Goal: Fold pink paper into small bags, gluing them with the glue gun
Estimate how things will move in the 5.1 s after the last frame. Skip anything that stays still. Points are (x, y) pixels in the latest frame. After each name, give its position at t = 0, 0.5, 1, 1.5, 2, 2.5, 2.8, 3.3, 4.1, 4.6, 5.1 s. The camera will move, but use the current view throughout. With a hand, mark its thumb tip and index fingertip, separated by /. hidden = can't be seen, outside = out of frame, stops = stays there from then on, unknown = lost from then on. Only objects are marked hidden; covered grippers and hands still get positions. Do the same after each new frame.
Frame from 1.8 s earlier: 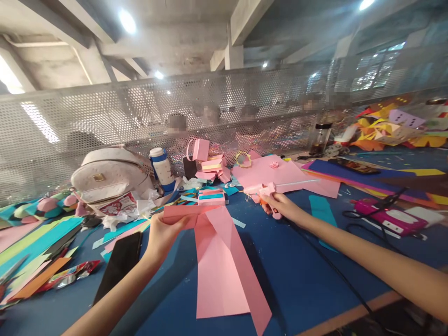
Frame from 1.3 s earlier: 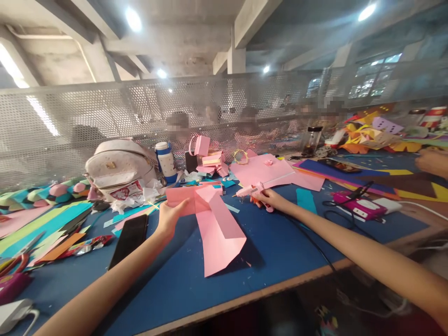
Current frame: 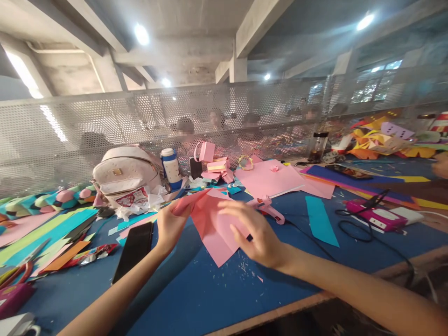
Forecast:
creased pink paper sheet: (213, 222) (226, 219) (229, 218) (230, 219) (239, 218) (235, 238) (236, 239) (238, 241) (238, 242) (235, 240) (234, 240)
left hand: (191, 204)/(192, 205) (196, 222)/(207, 205) (200, 227)/(214, 208) (211, 235)/(218, 207) (208, 222)/(207, 217) (214, 227)/(214, 223) (216, 231)/(215, 227) (217, 232)/(214, 228) stops
right hand: (230, 228)/(215, 209) (221, 229)/(221, 202) (222, 228)/(221, 199) (224, 227)/(220, 198) (230, 225)/(217, 213) (225, 226)/(220, 222) (222, 230)/(216, 226) (222, 236)/(219, 228) (221, 237)/(217, 228) stops

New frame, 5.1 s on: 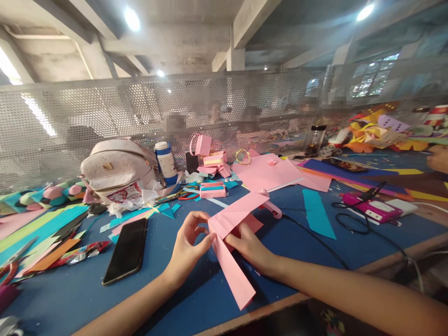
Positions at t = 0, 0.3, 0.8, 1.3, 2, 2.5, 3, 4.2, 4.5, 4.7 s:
left hand: (214, 230)/(210, 220) (215, 231)/(211, 220) (215, 231)/(210, 220) (215, 231)/(209, 220) (216, 233)/(210, 220) (216, 233)/(210, 220) (215, 233)/(209, 220) (187, 240)/(188, 209) (207, 245)/(205, 200) (208, 248)/(206, 208)
right hand: (219, 231)/(214, 220) (218, 233)/(215, 221) (220, 230)/(215, 221) (219, 235)/(215, 222) (218, 235)/(215, 222) (218, 235)/(214, 221) (220, 235)/(210, 220) (224, 224)/(220, 219) stops

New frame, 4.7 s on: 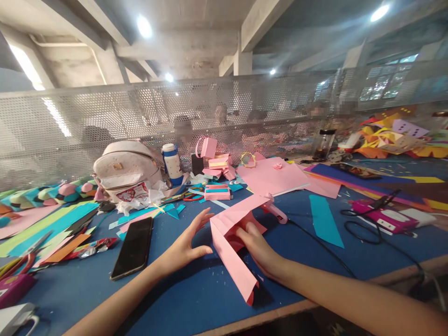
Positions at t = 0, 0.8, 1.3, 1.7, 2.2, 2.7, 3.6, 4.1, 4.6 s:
creased pink paper sheet: (234, 236) (234, 235) (224, 234) (222, 234) (225, 244) (226, 252) (225, 250) stops
left hand: (212, 250)/(210, 210) (210, 235)/(211, 213) (205, 234)/(205, 222) (204, 238)/(204, 231) (206, 244)/(205, 236) (211, 261)/(209, 244) (213, 263)/(206, 242) stops
right hand: (229, 225)/(225, 220) (222, 228)/(219, 220) (207, 232)/(203, 222) (207, 236)/(204, 232) (208, 239)/(206, 236) (207, 247)/(207, 240) (213, 262)/(205, 241) stops

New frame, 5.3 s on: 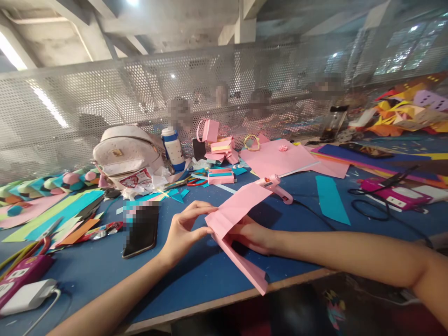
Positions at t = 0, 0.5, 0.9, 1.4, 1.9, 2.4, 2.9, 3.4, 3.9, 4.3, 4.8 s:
creased pink paper sheet: (234, 224) (232, 226) (228, 226) (223, 225) (222, 225) (221, 227) (221, 226) (224, 231) (219, 223) (206, 211) (213, 209)
left hand: (215, 232)/(217, 210) (213, 228)/(216, 212) (219, 239)/(216, 212) (218, 240)/(219, 206) (218, 238)/(218, 205) (215, 231)/(215, 203) (217, 230)/(216, 201) (217, 254)/(200, 187) (216, 234)/(203, 190) (179, 193)/(194, 186) (185, 197)/(185, 185)
right hand: (221, 229)/(215, 218) (222, 228)/(215, 215) (222, 233)/(212, 219) (221, 233)/(208, 237) (224, 231)/(218, 242) (227, 224)/(213, 227) (219, 234)/(210, 234) (221, 238)/(212, 242) (223, 197)/(211, 190) (208, 170)/(200, 173) (229, 178)/(217, 180)

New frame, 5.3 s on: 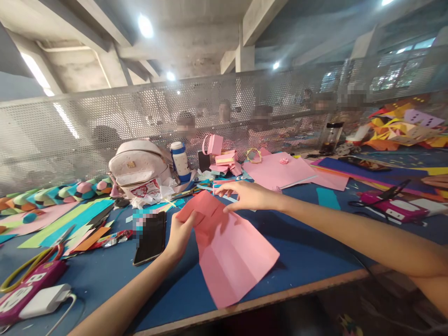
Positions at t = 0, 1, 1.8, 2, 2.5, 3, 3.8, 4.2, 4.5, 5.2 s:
creased pink paper sheet: (225, 246) (213, 263) (222, 262) (216, 260) (209, 245) (216, 192) (220, 222) (205, 220) (204, 220) (201, 217)
left hand: (200, 209)/(203, 210) (214, 223)/(209, 218) (210, 214)/(205, 226) (209, 213)/(210, 217) (206, 207)/(209, 208) (227, 240)/(236, 227) (201, 241)/(206, 238) (196, 247)/(209, 239) (200, 249)/(212, 239) (197, 249)/(205, 242)
right hand: (224, 212)/(217, 197) (217, 228)/(218, 215) (216, 214)/(222, 217) (221, 217)/(229, 217) (227, 221)/(223, 216) (226, 209)/(225, 210) (255, 248)/(240, 241) (228, 245)/(224, 234) (223, 244)/(221, 232) (229, 229)/(226, 235)

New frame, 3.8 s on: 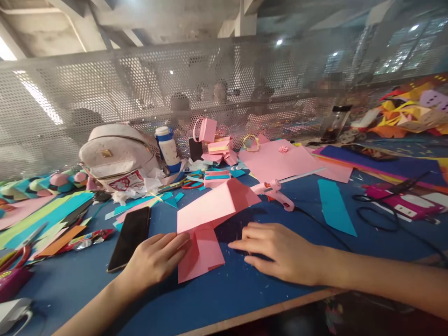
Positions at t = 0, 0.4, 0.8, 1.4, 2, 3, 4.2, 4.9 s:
creased pink paper sheet: (208, 224) (190, 221) (190, 219) (186, 216) (193, 229) (207, 239) (214, 236) (206, 227)
left hand: (182, 249)/(190, 243) (177, 256)/(194, 243) (183, 256)/(199, 242) (178, 257)/(189, 247) (184, 265)/(196, 253) (193, 257)/(201, 252) (186, 248)/(186, 252) (187, 248)/(188, 233)
right hand: (248, 258)/(230, 248) (217, 249)/(213, 236) (211, 248)/(210, 233) (219, 230)/(216, 236) (221, 242)/(216, 246) (229, 243)/(224, 249) unknown

